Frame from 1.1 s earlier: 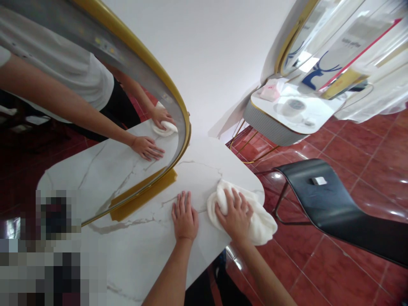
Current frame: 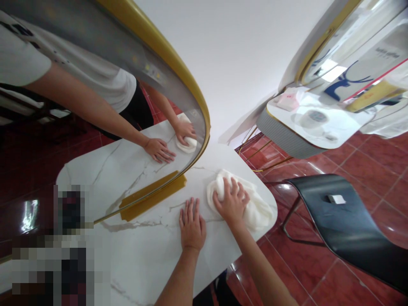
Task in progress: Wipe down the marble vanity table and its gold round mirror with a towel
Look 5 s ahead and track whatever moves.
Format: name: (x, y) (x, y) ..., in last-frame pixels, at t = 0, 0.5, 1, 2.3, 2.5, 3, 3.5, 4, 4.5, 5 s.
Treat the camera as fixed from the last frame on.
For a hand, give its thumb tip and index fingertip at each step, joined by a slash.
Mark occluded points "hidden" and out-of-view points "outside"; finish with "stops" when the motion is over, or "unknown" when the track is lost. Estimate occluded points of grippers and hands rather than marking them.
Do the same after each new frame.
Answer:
white towel: (239, 200) (221, 188) (218, 186) (229, 233) (214, 248) (182, 269) (161, 232) (186, 279) (164, 232) (194, 271)
left hand: (198, 217)/(198, 200) (198, 217)/(198, 202) (198, 218)/(197, 202) (139, 272)/(136, 253) stops
right hand: (218, 192)/(225, 179) (200, 192)/(201, 176) (199, 193)/(197, 177) (207, 239)/(201, 222) (195, 258)/(185, 242) (164, 290)/(151, 273) (140, 250)/(135, 232) (170, 293)/(155, 278) (144, 246)/(139, 229) (179, 281)/(165, 266)

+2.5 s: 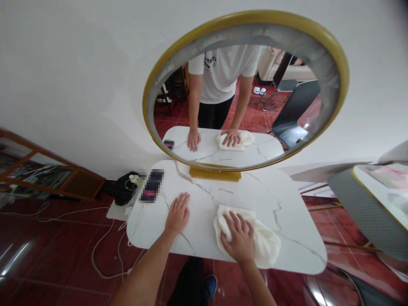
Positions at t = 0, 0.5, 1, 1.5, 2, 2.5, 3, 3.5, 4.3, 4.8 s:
white towel: (247, 235) (215, 229) (212, 196) (216, 238) (214, 196) (225, 237) (230, 197) (228, 239) (224, 210) (213, 232)
right hand: (226, 232)/(225, 215) (196, 233)/(195, 215) (193, 196)/(195, 184) (198, 239)/(196, 220) (197, 196)/(199, 184) (207, 237)/(205, 218) (213, 195)/(214, 183) (210, 239)/(208, 220) (206, 208)/(208, 194) (195, 231)/(196, 212)

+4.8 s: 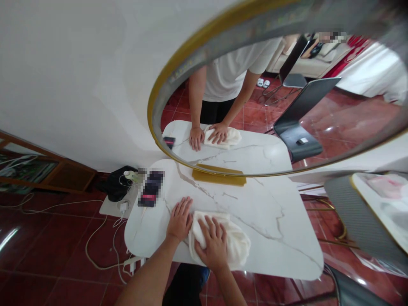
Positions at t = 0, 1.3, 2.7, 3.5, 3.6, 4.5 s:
white towel: (220, 240) (174, 230) (296, 223) (284, 185) (286, 189) (290, 236)
left hand: (190, 213)/(194, 198) (165, 238)/(168, 222) (288, 234)/(290, 212) (278, 193)/(274, 177) (279, 198)/(277, 182) (282, 247)/(281, 225)
right hand: (201, 238)/(201, 218) (177, 253)/(176, 224) (301, 237)/(300, 216) (291, 195)/(288, 178) (293, 200)/(291, 183) (294, 252)/(292, 228)

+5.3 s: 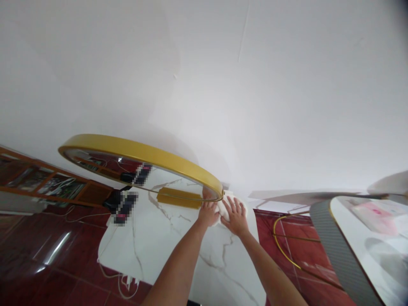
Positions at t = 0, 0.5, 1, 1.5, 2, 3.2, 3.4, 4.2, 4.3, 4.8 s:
white towel: (225, 207) (219, 230) (189, 270) (183, 240) (180, 259) (159, 262) (155, 252) (144, 208) (144, 207) (141, 225)
left hand: (219, 213)/(218, 197) (213, 237)/(213, 219) (183, 278)/(184, 259) (176, 249)/(178, 233) (173, 270)/(178, 245) (144, 279)/(154, 253) (141, 259)/(150, 243) (144, 206)/(151, 194) (143, 207)/(150, 195) (139, 225)/(147, 211)
right hand: (222, 216)/(224, 200) (221, 240)/(219, 222) (194, 286)/(191, 260) (185, 253)/(183, 234) (181, 270)/(181, 249) (161, 281)/(163, 255) (156, 275)/(159, 249) (140, 235)/(145, 214) (140, 236)/(145, 214) (139, 258)/(143, 234)

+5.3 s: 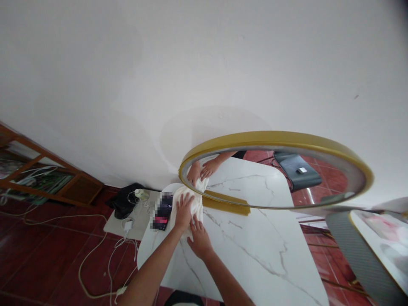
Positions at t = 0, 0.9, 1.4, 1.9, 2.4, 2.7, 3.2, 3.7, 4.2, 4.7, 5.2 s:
white towel: (187, 210) (186, 227) (188, 211) (184, 247) (187, 221) (188, 211) (185, 248) (188, 211) (191, 229) (219, 264) (221, 233)
left hand: (188, 210)/(194, 197) (185, 227)/(194, 215) (188, 207)/(194, 197) (183, 247)/(194, 232) (187, 220)/(194, 209) (187, 210)/(194, 200) (183, 247)/(193, 232) (189, 213)/(196, 203) (189, 227)/(196, 214) (207, 277)/(213, 259) (213, 240)/(216, 230)
right hand: (191, 239)/(190, 219) (188, 262)/(186, 241) (187, 239)/(189, 219) (185, 296)/(184, 264) (186, 253)/(186, 233) (187, 239)/(186, 222) (186, 292)/(184, 262) (188, 242)/(188, 224) (200, 260)/(195, 242) (226, 284)/(224, 260) (226, 245)/(225, 224)

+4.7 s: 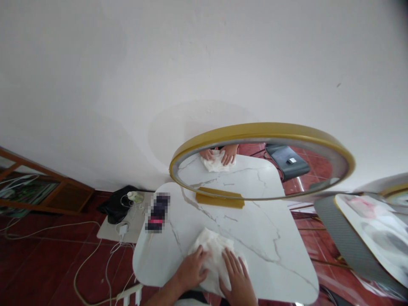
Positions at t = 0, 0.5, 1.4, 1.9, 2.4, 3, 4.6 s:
white towel: (217, 259) (217, 229) (226, 265) (232, 228) (256, 265) (268, 225) hidden
left hand: (205, 273)/(210, 255) (209, 236)/(211, 226) (215, 280)/(218, 263) (223, 236)/(226, 224) (248, 290)/(247, 265) (261, 232)/(261, 219) unknown
right hand: (224, 278)/(221, 254) (223, 239)/(220, 220) (230, 281)/(228, 254) (238, 238)/(234, 218) (265, 286)/(260, 259) (273, 233)/(272, 215) unknown

